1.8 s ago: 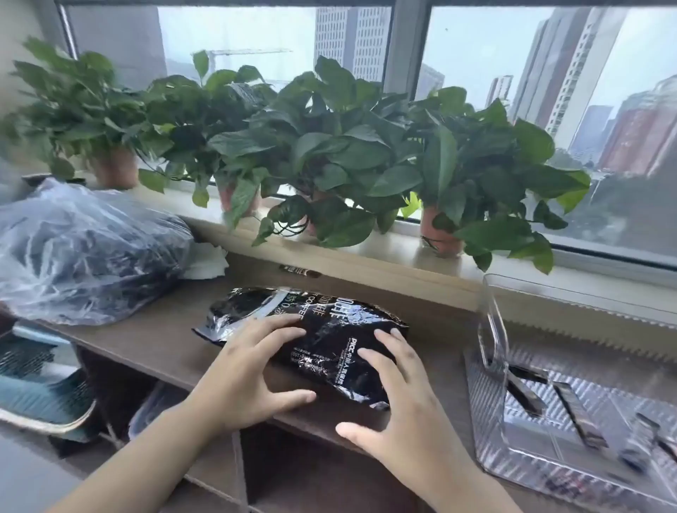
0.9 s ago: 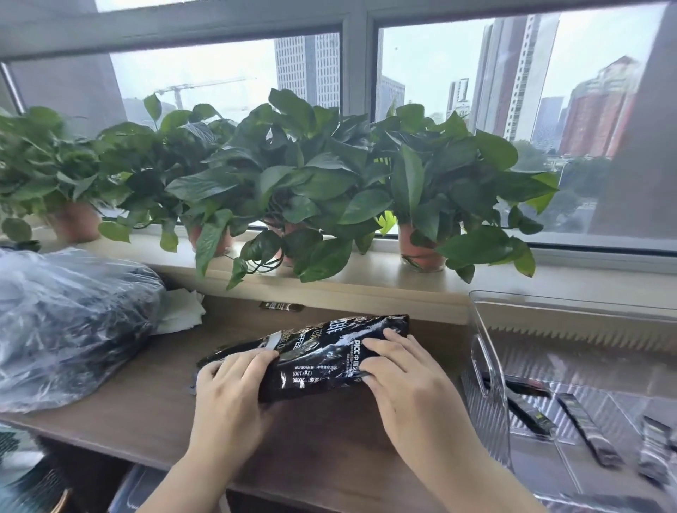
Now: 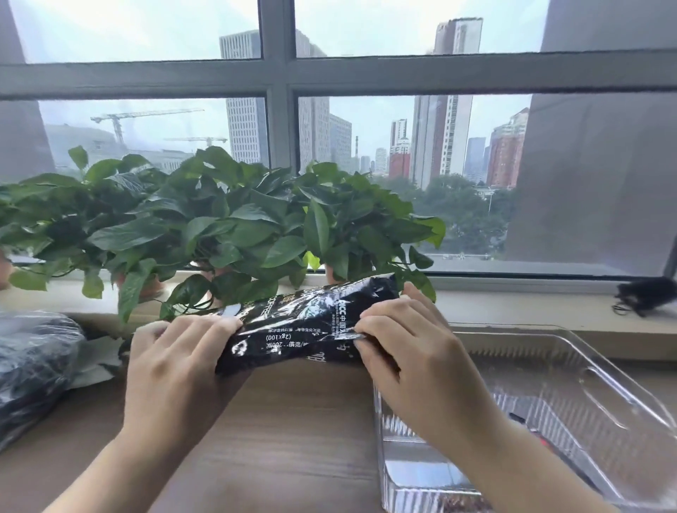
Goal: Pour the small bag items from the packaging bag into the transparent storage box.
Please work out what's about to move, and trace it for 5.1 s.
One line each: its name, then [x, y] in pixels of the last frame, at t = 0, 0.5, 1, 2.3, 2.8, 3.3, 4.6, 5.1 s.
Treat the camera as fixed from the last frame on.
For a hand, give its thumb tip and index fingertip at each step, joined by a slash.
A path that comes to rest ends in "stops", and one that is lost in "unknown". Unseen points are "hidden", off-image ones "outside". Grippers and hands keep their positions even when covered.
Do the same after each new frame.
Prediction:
black instant coffee bag: [291, 328] [375, 323] [428, 352] [441, 344] [441, 348] [437, 337] [447, 315] [448, 316]
left hand: [254, 347]/[232, 325] [347, 335]/[344, 308] [403, 332]/[402, 322] [392, 335]/[385, 318] [407, 328]/[377, 315] [427, 287]/[377, 286] [470, 253]/[415, 244] [458, 250]/[443, 248]
right hand: [365, 333]/[363, 331] [453, 362]/[460, 327] [489, 389]/[490, 359] [505, 359]/[491, 345] [511, 343]/[490, 341] [524, 326]/[505, 328] [540, 306]/[537, 346] [524, 317]/[520, 313]

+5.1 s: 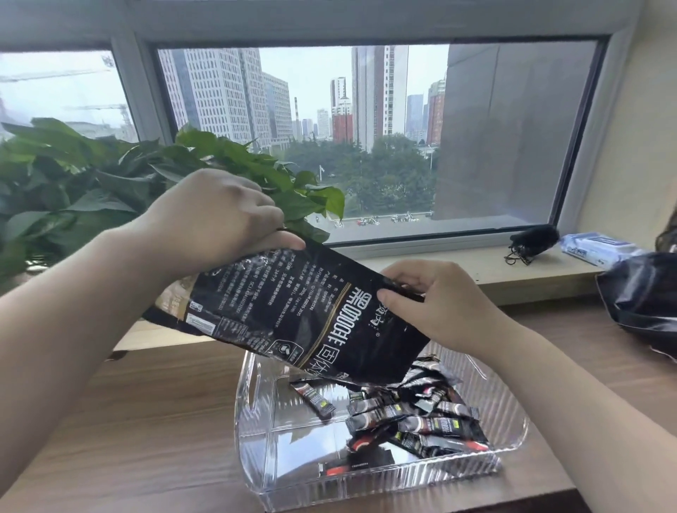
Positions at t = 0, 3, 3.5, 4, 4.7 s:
black instant coffee bag: [291, 308] [267, 307] [234, 309] [212, 314] [203, 336]
right hand: [380, 294]/[374, 291] [357, 288]/[362, 281] [329, 273]/[329, 263] [303, 265]/[302, 256] [304, 287]/[306, 287]

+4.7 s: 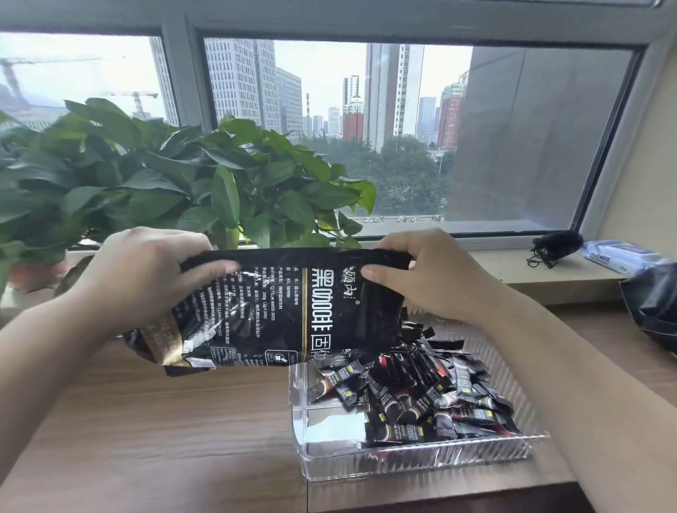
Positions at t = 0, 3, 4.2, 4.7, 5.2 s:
black instant coffee bag: [270, 309] [265, 295] [160, 321] [140, 345] [129, 382]
left hand: [239, 266]/[195, 273] [208, 248]/[175, 262] [48, 354]/[63, 353] [39, 381]/[56, 359] [135, 396]/[139, 368]
right hand: [363, 269]/[365, 269] [354, 215]/[353, 210] [174, 230]/[174, 188] [374, 301]/[367, 282] [437, 349]/[430, 322]

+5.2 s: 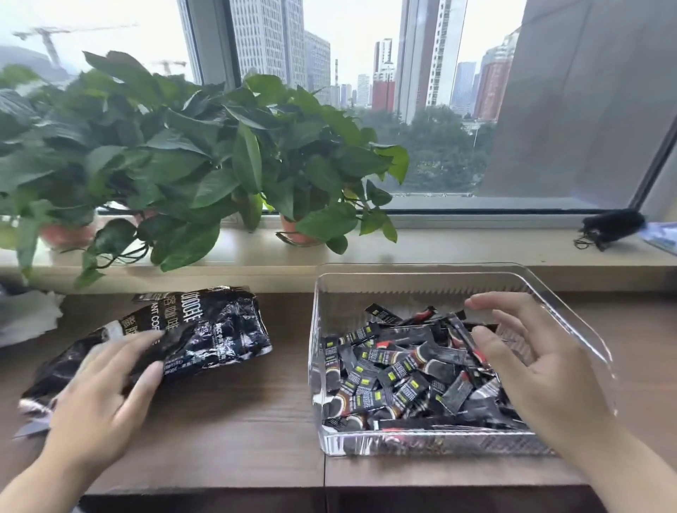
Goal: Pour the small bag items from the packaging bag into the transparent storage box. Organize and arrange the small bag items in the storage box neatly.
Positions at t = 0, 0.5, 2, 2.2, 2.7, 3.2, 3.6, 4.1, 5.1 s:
pile of black coffee sachets: [413, 376] [413, 376] [413, 376] [413, 376] [413, 376] [413, 376] [413, 376] [413, 376] [398, 378]
left hand: [154, 360]/[160, 332] [371, 312]/[355, 265] [383, 336]/[357, 296] [384, 335]/[360, 297] [369, 330]/[354, 299] [370, 341]/[354, 304] [376, 348]/[359, 312] [372, 352]/[356, 314] [379, 359]/[359, 317]
right hand: [478, 334]/[469, 303] [450, 327]/[438, 286] [428, 339]/[426, 305] [417, 350]/[423, 308] [416, 347]/[422, 310] [411, 359]/[419, 310] [413, 360]/[418, 308] [409, 360]/[419, 310] [406, 382]/[413, 320]

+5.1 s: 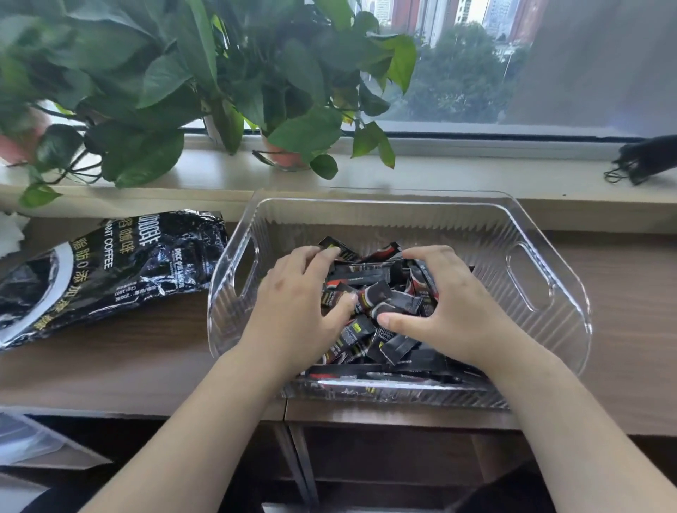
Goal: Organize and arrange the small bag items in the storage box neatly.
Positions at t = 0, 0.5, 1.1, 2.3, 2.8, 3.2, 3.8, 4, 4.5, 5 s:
pile of black coffee sachets: [372, 314] [374, 304] [371, 305] [377, 321] [360, 318] [365, 325] [359, 323] [353, 311] [358, 321] [360, 330]
left hand: [353, 293]/[334, 246] [349, 287]/[318, 245] [352, 299]/[330, 236] [323, 295]/[279, 217] [321, 296]/[281, 216] [319, 294]/[273, 198] [320, 292]/[273, 202] stops
right hand: [381, 319]/[398, 251] [377, 327]/[379, 254] [375, 326]/[382, 252] [373, 317]/[371, 266] [297, 320]/[288, 257] [338, 331]/[325, 309] [335, 294]/[345, 270] [339, 263]/[341, 231] [297, 303]/[319, 283] [324, 309]/[342, 296]

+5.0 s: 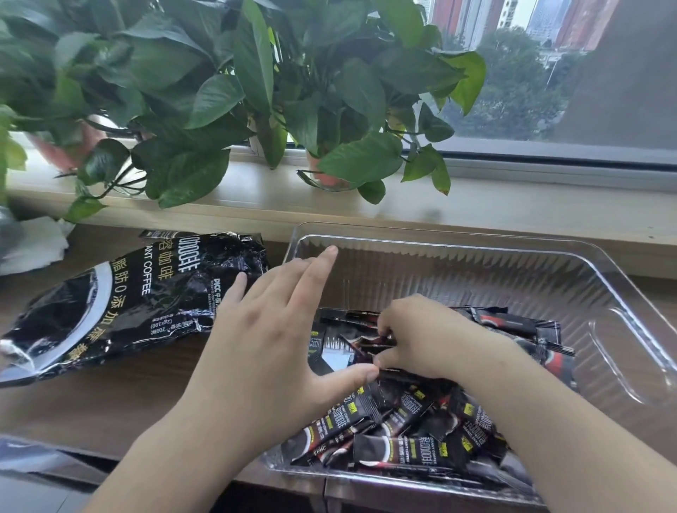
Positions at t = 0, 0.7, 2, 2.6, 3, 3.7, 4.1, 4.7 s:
pile of black coffee sachets: [418, 400] [431, 389] stops
black coffee sachet with yellow mark: hidden [375, 283] [346, 319] hidden hidden hidden hidden hidden
slim black coffee sachet: hidden hidden [323, 338] [313, 353] [298, 318] [315, 321] [334, 319] [317, 319]
left hand: [380, 369]/[329, 253] [383, 364]/[324, 240] [321, 306]/[298, 224] [299, 315]/[298, 255] [294, 327]/[300, 259] stops
right hand: [370, 360]/[390, 343] [378, 296]/[395, 315] [362, 312]/[363, 325] [326, 345]/[337, 341] [305, 329]/[309, 334] [312, 338]/[344, 339] [343, 331]/[363, 340] [322, 332]/[344, 330]

